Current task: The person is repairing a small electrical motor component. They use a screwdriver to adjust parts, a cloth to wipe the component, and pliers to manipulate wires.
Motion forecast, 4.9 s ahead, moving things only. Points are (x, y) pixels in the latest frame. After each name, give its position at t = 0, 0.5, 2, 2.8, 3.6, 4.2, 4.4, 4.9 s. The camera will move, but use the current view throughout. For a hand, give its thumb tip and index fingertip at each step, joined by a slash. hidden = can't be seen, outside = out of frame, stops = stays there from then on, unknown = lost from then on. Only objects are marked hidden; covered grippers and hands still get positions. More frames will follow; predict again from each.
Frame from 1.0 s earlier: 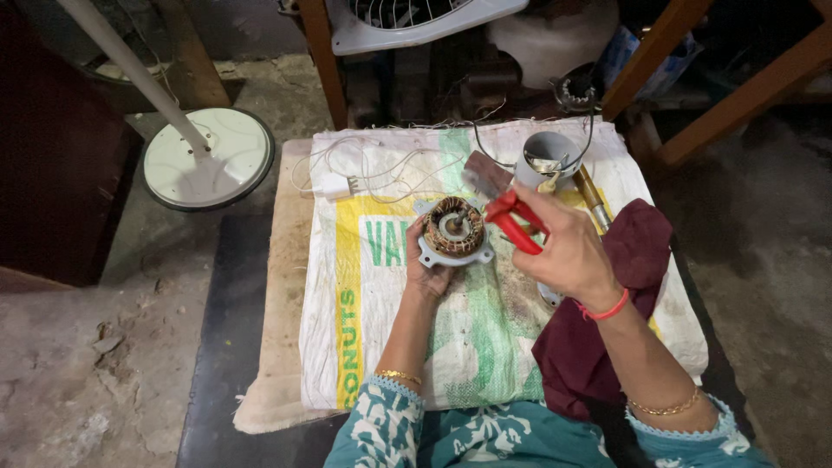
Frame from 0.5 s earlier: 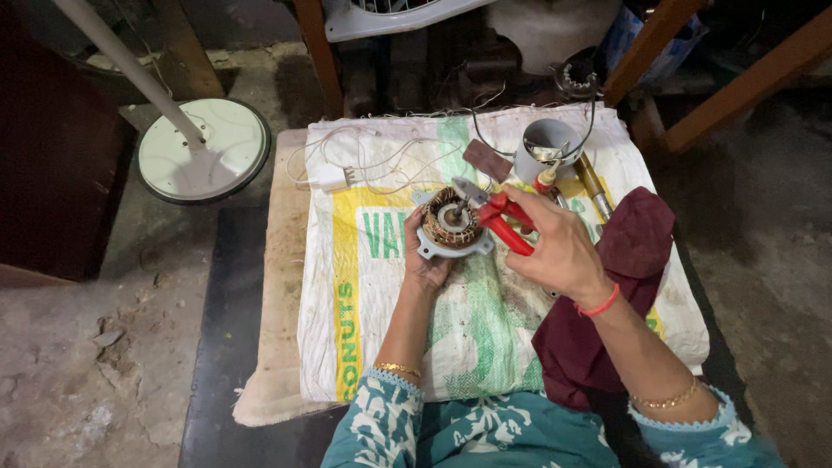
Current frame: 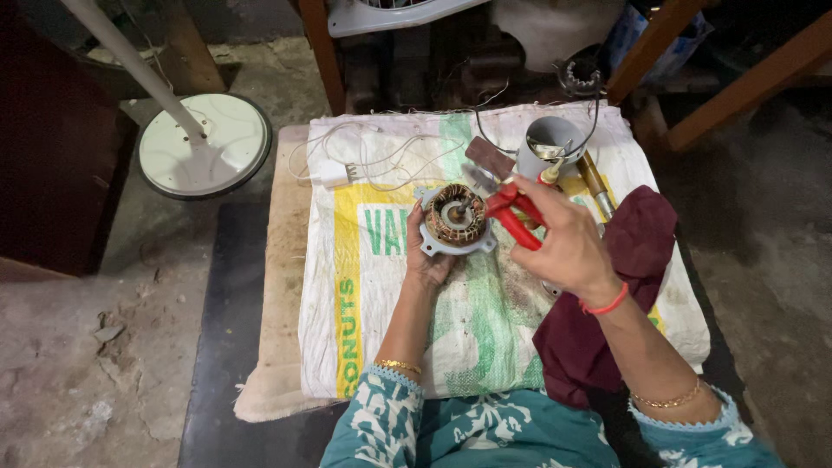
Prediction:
small grey motor with copper windings: (455, 220) (456, 219) (505, 224) (502, 226) (485, 230) (488, 226) (502, 218) (464, 222)
red-handled pliers: (508, 205) (524, 199) (559, 239) stops
left hand: (415, 206)/(439, 195) (415, 206)/(439, 194) (508, 250)/(451, 189) (504, 247)/(439, 198) (493, 272)/(466, 237) (538, 250)/(455, 195) (543, 236)/(474, 181) (422, 207)/(455, 194)
right hand: (515, 243)/(515, 174) (517, 232)/(537, 180) (530, 220)/(499, 197) (528, 221)/(495, 198) (515, 223)/(483, 201) (543, 242)/(488, 213) (533, 226)/(490, 210) (500, 223)/(526, 187)

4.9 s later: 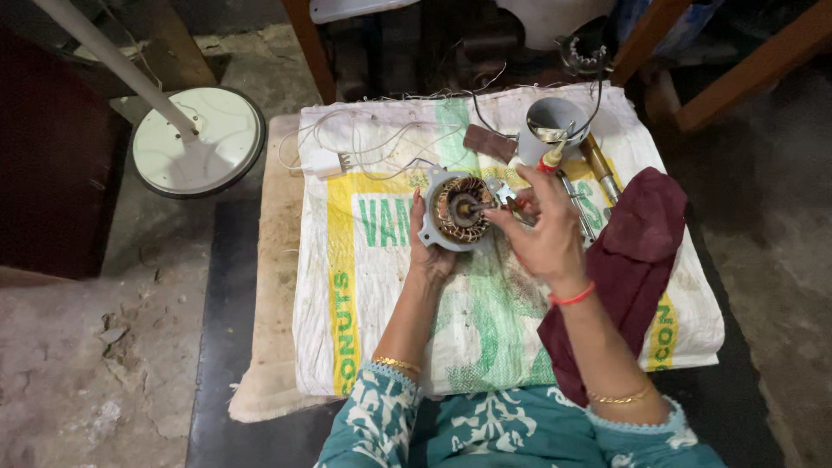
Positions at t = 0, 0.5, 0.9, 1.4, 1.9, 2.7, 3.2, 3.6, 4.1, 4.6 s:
small grey motor with copper windings: (459, 211) (447, 206) (446, 207) (443, 207) (439, 202) stops
red-handled pliers: (519, 208) (519, 208) (519, 208) (519, 208) (506, 215) (492, 218) (474, 227) (470, 238) (527, 201) (506, 216)
left hand: (415, 196)/(449, 181) (407, 194)/(441, 182) (411, 191)/(439, 181) (391, 194)/(437, 179) (387, 194)/(428, 175) (389, 193)/(428, 175) (391, 195)/(427, 177) (396, 197)/(424, 177) (397, 197)/(413, 181) (396, 198)/(424, 178)
right hand: (494, 212)/(522, 172) (478, 210)/(477, 207) (478, 211)/(479, 200) (458, 213)/(482, 188) (516, 243)/(529, 203) (508, 247)/(484, 207) (492, 262)/(476, 221) (492, 269)/(479, 239) (535, 234)/(526, 205) (515, 245)/(502, 213)

